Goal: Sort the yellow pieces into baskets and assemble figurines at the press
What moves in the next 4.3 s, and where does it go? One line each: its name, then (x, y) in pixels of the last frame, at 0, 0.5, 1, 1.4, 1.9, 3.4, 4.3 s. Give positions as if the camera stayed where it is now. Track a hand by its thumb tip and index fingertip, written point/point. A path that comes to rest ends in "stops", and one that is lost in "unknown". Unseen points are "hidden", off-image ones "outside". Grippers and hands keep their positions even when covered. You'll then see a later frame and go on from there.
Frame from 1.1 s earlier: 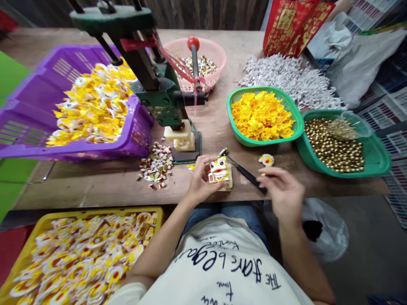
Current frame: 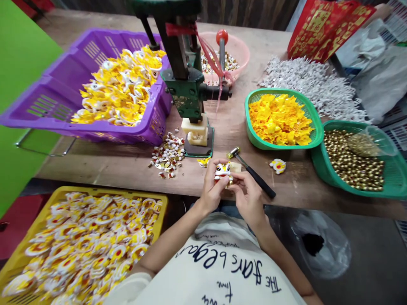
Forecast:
yellow and white lion figurine: (223, 172) (226, 179) (226, 180) (227, 188) (218, 180) (196, 144) (193, 140)
left hand: (229, 177)/(226, 164) (232, 193)/(225, 162) (224, 193)/(223, 172) (228, 199)/(227, 182) (213, 190)/(209, 175) (190, 148)/(194, 139) (189, 142)/(190, 140)
right hand: (230, 182)/(229, 175) (231, 187)/(233, 164) (229, 190)/(234, 169) (238, 192)/(234, 183) (230, 180)/(229, 169) (206, 158)/(204, 150) (200, 143)/(197, 143)

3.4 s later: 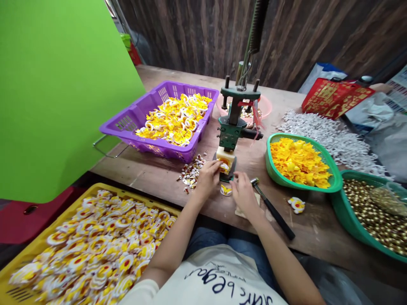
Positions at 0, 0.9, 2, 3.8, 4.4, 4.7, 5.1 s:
yellow and white lion figurine: (224, 167) (222, 164) (221, 166) (216, 172) (223, 165) (223, 165) (230, 178)
press lever with red knob: (258, 121) (258, 121) (270, 86) (248, 167) (274, 90) (261, 114) (264, 109)
left hand: (218, 170)/(225, 163) (220, 165)/(220, 163) (218, 167)/(216, 168) (239, 183)/(248, 187) (230, 168)/(219, 161) (228, 168)/(218, 165) (229, 181)/(227, 182)
right hand: (231, 181)/(230, 174) (228, 167)/(224, 167) (280, 26)/(266, 44) unknown

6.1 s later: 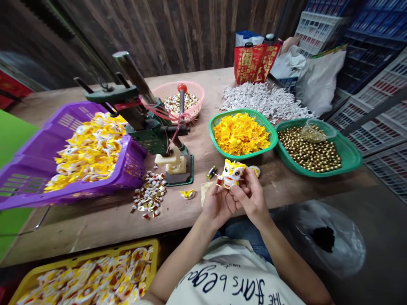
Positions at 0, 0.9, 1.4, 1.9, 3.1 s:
yellow and white lion figurine: (231, 175) (249, 191) (262, 187) (277, 184) (267, 178)
left hand: (222, 175)/(240, 180) (241, 180)/(251, 185) (260, 201)/(251, 174) (254, 204)/(255, 185) (224, 210)/(217, 195)
right hand: (232, 185)/(236, 165) (245, 202)/(254, 181) (271, 196)/(271, 177) (278, 182)/(284, 172) (257, 177)/(265, 165)

